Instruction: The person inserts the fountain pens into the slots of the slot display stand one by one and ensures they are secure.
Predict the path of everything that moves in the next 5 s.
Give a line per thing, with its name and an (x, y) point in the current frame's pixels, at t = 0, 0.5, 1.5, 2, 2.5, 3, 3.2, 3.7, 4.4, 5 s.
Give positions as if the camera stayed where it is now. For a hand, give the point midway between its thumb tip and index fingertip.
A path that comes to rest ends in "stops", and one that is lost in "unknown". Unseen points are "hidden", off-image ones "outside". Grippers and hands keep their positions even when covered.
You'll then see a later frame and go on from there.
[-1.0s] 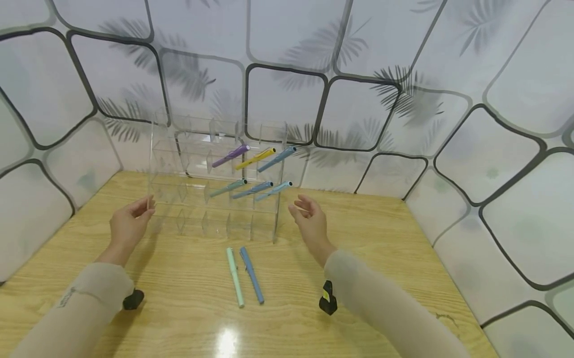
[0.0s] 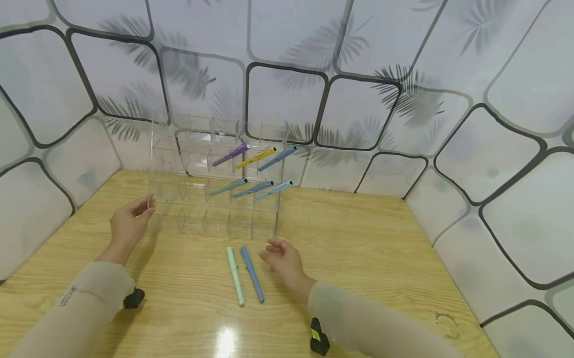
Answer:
blue fountain pen: (252, 273) (252, 273) (254, 273) (255, 269) (248, 263) (246, 248) (246, 234) (252, 214) (255, 215) (250, 219)
right hand: (264, 246) (251, 252) (247, 262) (247, 261) (247, 249) (251, 233) (256, 224) (266, 209) (261, 212) (257, 214)

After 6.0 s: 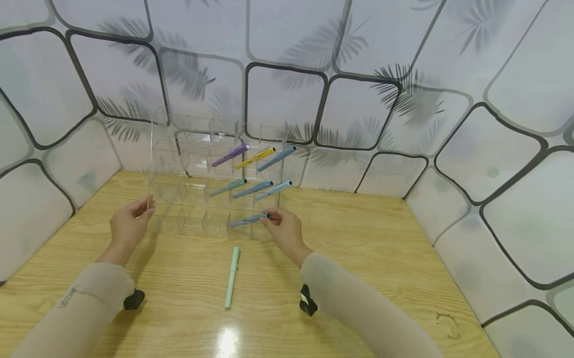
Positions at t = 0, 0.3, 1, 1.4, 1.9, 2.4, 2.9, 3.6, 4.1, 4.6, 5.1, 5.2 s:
pale mint green fountain pen: (232, 277) (232, 277) (232, 277) (232, 277) (232, 277) (233, 276) (238, 273) (230, 263) (241, 259) (264, 243) (284, 224) (287, 221)
right hand: (261, 215) (262, 215) (262, 235) (247, 248) (234, 255) (232, 259) (232, 258) (233, 247) (248, 248) (272, 235) (292, 217) (295, 214)

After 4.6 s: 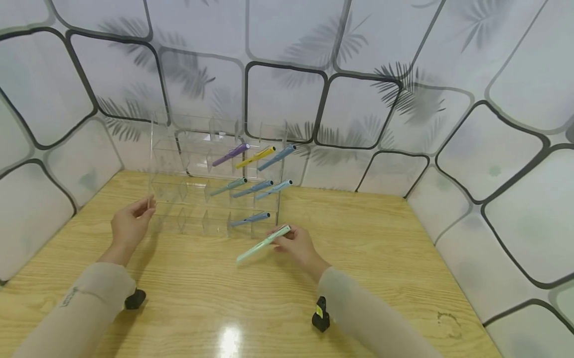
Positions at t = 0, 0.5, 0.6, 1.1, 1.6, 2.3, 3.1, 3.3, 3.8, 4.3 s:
pale mint green fountain pen: (265, 243) (284, 223) (288, 220) (294, 211) (280, 217) (273, 219) stops
right hand: (272, 234) (292, 217) (295, 213) (299, 207) (284, 215) stops

